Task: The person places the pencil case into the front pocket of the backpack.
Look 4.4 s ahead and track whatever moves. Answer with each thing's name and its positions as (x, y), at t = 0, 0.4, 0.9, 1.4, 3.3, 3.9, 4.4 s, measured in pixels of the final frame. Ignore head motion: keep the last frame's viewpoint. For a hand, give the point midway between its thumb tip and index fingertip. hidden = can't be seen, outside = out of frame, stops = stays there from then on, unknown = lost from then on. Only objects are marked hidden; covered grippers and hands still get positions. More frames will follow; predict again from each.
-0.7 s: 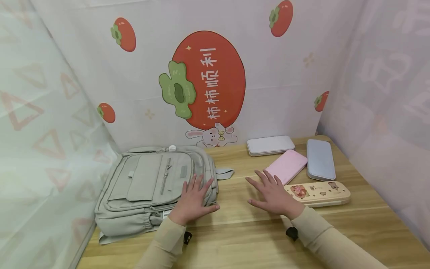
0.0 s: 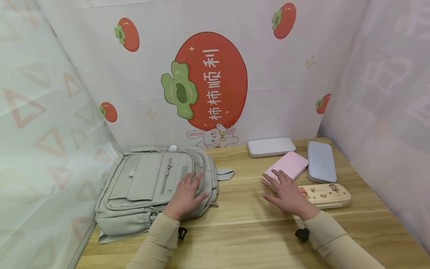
left hand: (205, 184) (198, 179) (191, 170) (190, 166) (190, 174) (186, 166) (181, 163)
right hand: (264, 186) (276, 184) (297, 182) (321, 182) (342, 193) (341, 190) (343, 194)

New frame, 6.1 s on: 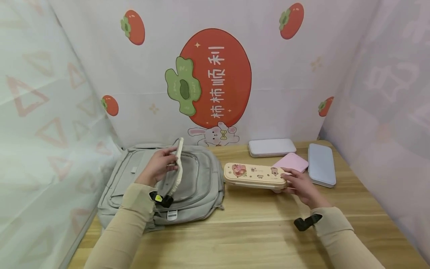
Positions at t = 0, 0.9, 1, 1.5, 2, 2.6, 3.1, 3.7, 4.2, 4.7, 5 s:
gray backpack: (162, 188) (169, 191) stops
cream cartoon pencil case: (256, 176) (239, 176) (236, 177) (227, 178) (219, 180) (206, 183) (200, 184) (195, 185) (190, 186) stops
left hand: (177, 152) (174, 152) (172, 152) (167, 152) (165, 153) (165, 154) (166, 154) (172, 152) (171, 153) (176, 154) (175, 155)
right hand: (283, 173) (266, 170) (264, 170) (254, 171) (245, 173) (231, 174) (224, 176) (215, 178) (207, 178) (201, 178) (199, 182)

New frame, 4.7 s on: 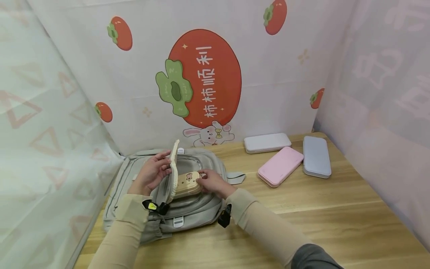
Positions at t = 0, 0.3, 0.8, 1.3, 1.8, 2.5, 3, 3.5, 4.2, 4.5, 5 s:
right hand: (196, 178) (194, 181) (192, 183) (197, 182) (212, 175) (237, 166) (254, 161) (270, 159) (286, 158) stops

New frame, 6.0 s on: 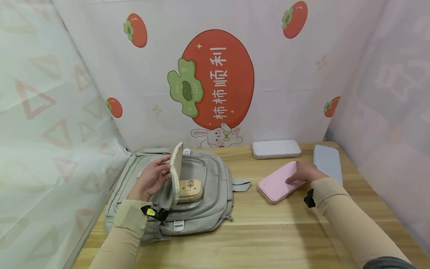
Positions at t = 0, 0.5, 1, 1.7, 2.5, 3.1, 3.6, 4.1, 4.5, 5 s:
pink pencil case: (282, 182) (278, 187) (279, 188) (279, 188) (278, 190) (278, 191) (278, 190) (275, 182) (274, 176) (271, 173)
right hand: (295, 173) (295, 178) (297, 181) (299, 181) (301, 183) (302, 182) (304, 183) (302, 177) (301, 173) (299, 171)

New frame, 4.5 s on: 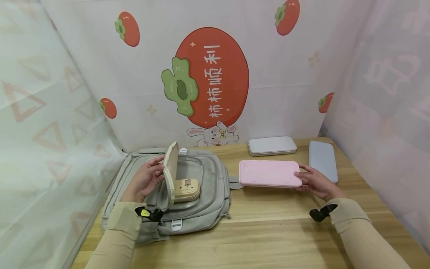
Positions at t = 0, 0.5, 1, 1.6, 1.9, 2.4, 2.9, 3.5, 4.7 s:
pink pencil case: (270, 173) (267, 170) (265, 168) (258, 166) (255, 165) (248, 165) (241, 163) (229, 164) (214, 165)
right hand: (297, 169) (295, 167) (291, 165) (283, 163) (280, 161) (273, 161) (266, 160) (255, 159) (239, 159)

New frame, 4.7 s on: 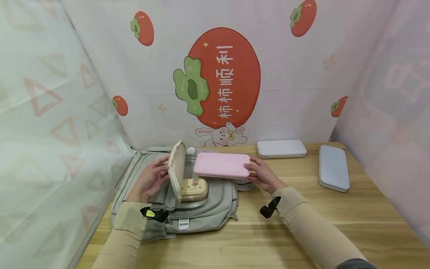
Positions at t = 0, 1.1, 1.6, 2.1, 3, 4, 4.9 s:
pink pencil case: (222, 166) (211, 167) (205, 166) (202, 167) (195, 167) stops
right hand: (248, 161) (234, 162) (227, 162) (222, 164) (212, 164) (204, 170) (218, 170)

